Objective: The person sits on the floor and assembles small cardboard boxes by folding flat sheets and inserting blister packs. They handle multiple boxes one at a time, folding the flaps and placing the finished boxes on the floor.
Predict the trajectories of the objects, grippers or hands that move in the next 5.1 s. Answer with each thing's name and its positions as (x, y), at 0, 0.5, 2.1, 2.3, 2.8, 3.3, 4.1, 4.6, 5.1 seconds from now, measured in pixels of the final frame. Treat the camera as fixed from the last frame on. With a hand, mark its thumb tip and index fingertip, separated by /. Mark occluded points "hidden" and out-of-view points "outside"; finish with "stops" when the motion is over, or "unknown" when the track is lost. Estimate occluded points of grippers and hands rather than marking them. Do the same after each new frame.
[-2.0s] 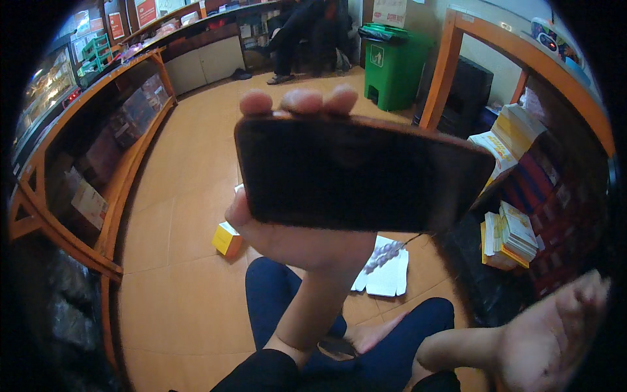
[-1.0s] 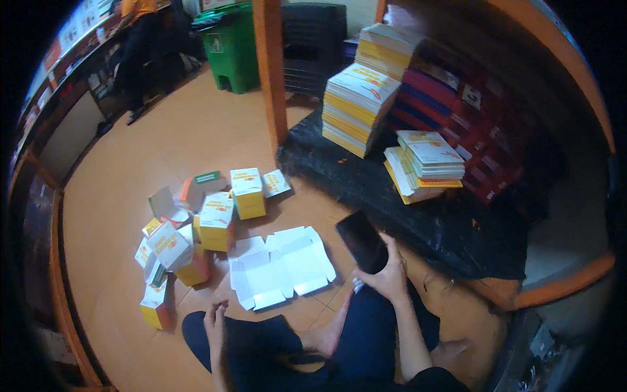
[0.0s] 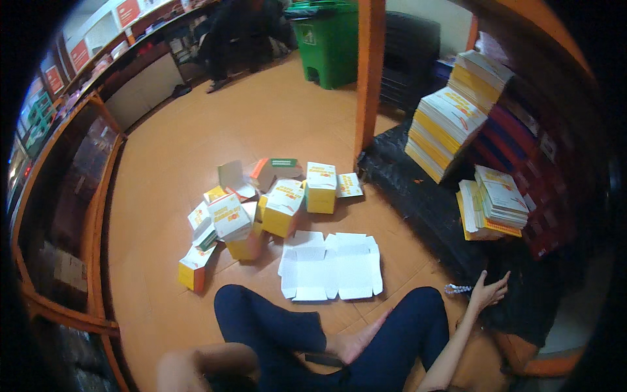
white, yellow and orange folding carton: (331, 268) (331, 268) (334, 265) (334, 265) (333, 267) (334, 265) (333, 265) (321, 265) (339, 299)
left hand: outside (339, 330)/(343, 331) (270, 374)/(281, 368) (249, 379)/(275, 368) (295, 340)/(304, 333) (281, 278)/(280, 272) (281, 274)/(283, 273) (264, 260)/(283, 261) (287, 292)/(293, 287)
right hand: (488, 272)/(510, 271) (379, 283)/(375, 272) (298, 299)/(296, 286) (305, 300)/(302, 282) (309, 299)/(306, 286) (310, 294)/(307, 288) (313, 289)/(308, 282) (306, 297)/(293, 289) (310, 328)/(302, 322)

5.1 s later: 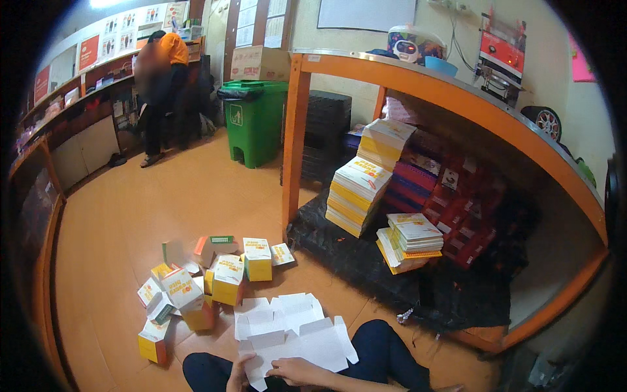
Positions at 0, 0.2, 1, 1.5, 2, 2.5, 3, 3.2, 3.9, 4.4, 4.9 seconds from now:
white, yellow and orange folding carton: (297, 352) (298, 357) (290, 345) (299, 361) (307, 355) (294, 351) (251, 332) (255, 331) (241, 329) (245, 324) (247, 340)
left hand: (247, 354)/(251, 351) (251, 356)/(252, 351) (261, 355)/(258, 348) (265, 350)/(264, 345) (266, 355)/(263, 347) (274, 347)/(263, 337) (268, 341)/(261, 330) (276, 341)/(273, 336) (282, 344)/(261, 324) (265, 339)/(258, 331) (263, 341)/(259, 334)
right hand: (280, 379)/(271, 376) (272, 383)/(264, 376) (277, 341)/(265, 333) (282, 346)/(272, 343) (292, 348)/(275, 345) (295, 331)/(285, 321) (276, 339)/(274, 333) (276, 336)/(279, 333) (270, 337)/(263, 314) (281, 320)/(279, 312) (276, 337)/(268, 329)

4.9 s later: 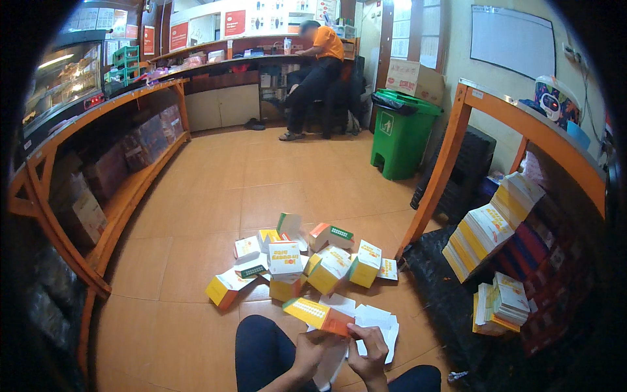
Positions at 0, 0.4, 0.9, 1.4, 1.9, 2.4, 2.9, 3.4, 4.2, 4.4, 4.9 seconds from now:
white, yellow and orange folding carton: (324, 328) (322, 325) (295, 320) (340, 312) (299, 334) (304, 337) (308, 329) (321, 318) (317, 335) (314, 329) (308, 346)
left hand: (337, 337)/(336, 329) (338, 333)/(335, 325) (322, 327)/(313, 318) (355, 367)/(356, 347) (336, 349)/(333, 341) (335, 347)/(337, 345) (340, 344)/(341, 342) (350, 354)/(347, 351) (348, 358)/(344, 354) (339, 356)/(336, 354) (335, 362)/(338, 356)
right hand: (352, 339)/(353, 328) (341, 344)/(345, 330) (335, 348)/(343, 326) (376, 332)/(370, 335) (351, 344)/(352, 339) (348, 345)/(351, 341) (351, 342)/(356, 344) (358, 352)/(362, 353) (360, 354)/(364, 354) (356, 355)/(359, 355) (347, 358)/(350, 355)

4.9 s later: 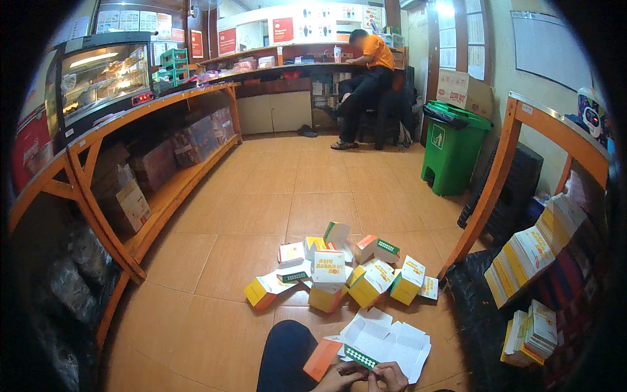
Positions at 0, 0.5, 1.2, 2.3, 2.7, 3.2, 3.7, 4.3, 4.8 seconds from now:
white, yellow and orange folding carton: (338, 357) (344, 353) (360, 358) (377, 353) (374, 347) (361, 342) (354, 345) (352, 335) (339, 345)
left hand: (361, 376)/(365, 371) (358, 371)/(359, 364) (346, 351)/(356, 347) (381, 360)/(380, 355) (385, 363)/(385, 356) (369, 347)/(369, 347) (376, 348)/(374, 341) (373, 361)/(367, 348) (355, 371)/(354, 352)
right hand: (374, 374)/(378, 371) (367, 378)/(370, 369) (385, 365)/(391, 357) (395, 369)/(400, 366) (395, 365)/(398, 363) (376, 363)/(380, 347) (390, 361)/(393, 355) (383, 361)/(386, 355) (380, 361)/(382, 357)

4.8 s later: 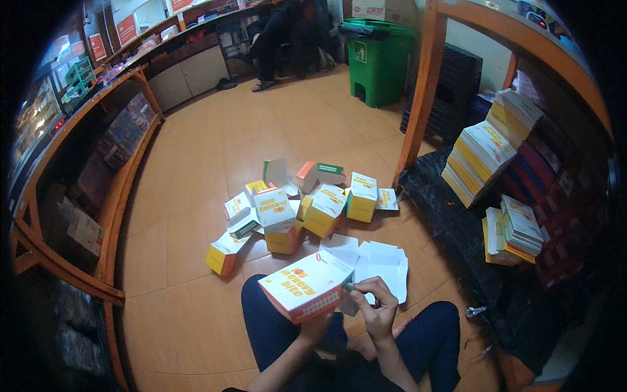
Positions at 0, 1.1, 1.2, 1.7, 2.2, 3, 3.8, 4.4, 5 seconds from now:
white, yellow and orange folding carton: (308, 286) (325, 293) (337, 300) (310, 305) (310, 292) (374, 306) (345, 302) (353, 313) (320, 184)
left hand: (337, 307)/(330, 287) (350, 310)/(350, 295) (351, 308)/(350, 293) (352, 309)/(351, 297) (352, 304)/(352, 296) (342, 329)/(356, 316) (326, 273)/(326, 266) (334, 299)/(336, 281) (294, 286)/(297, 275)
right hand: (354, 292)/(353, 287) (361, 294)/(362, 291) (364, 294)/(366, 288) (358, 296)/(354, 289) (351, 292)/(354, 288) (390, 273)/(380, 265) (359, 298)/(359, 291) (361, 306)/(362, 291) (325, 256)/(336, 243)

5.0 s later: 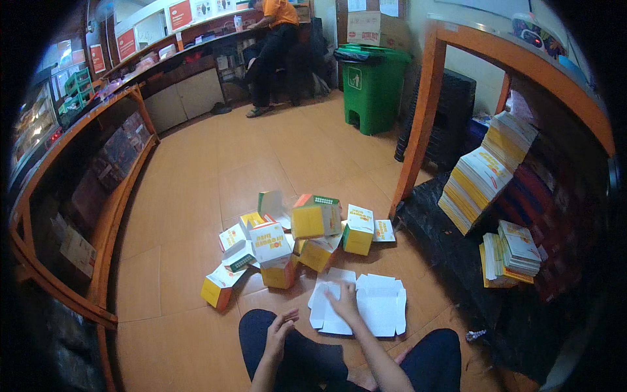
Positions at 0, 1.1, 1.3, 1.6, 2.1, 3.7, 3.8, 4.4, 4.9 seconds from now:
white, yellow and orange folding carton: (316, 219) (306, 209) stops
white, yellow and orange folding carton: (361, 305) (367, 305) (366, 306) (363, 306) (383, 347) (324, 340) (323, 341) (317, 335) (302, 325)
left hand: (292, 321)/(295, 310) (330, 313)/(318, 308) (328, 312)/(321, 308) (331, 314)/(321, 307) (332, 320)/(335, 318) (338, 330)/(336, 327) (337, 330)/(335, 328) (364, 341)/(349, 300) (327, 318)/(314, 304)
right hand: (323, 290)/(334, 277) (333, 339)/(335, 318) (337, 337)/(337, 321) (358, 313)/(357, 308) (343, 331)/(341, 317) (349, 326)/(355, 324) (347, 327)/(354, 324) (363, 318)/(368, 301) (347, 330)/(343, 318)

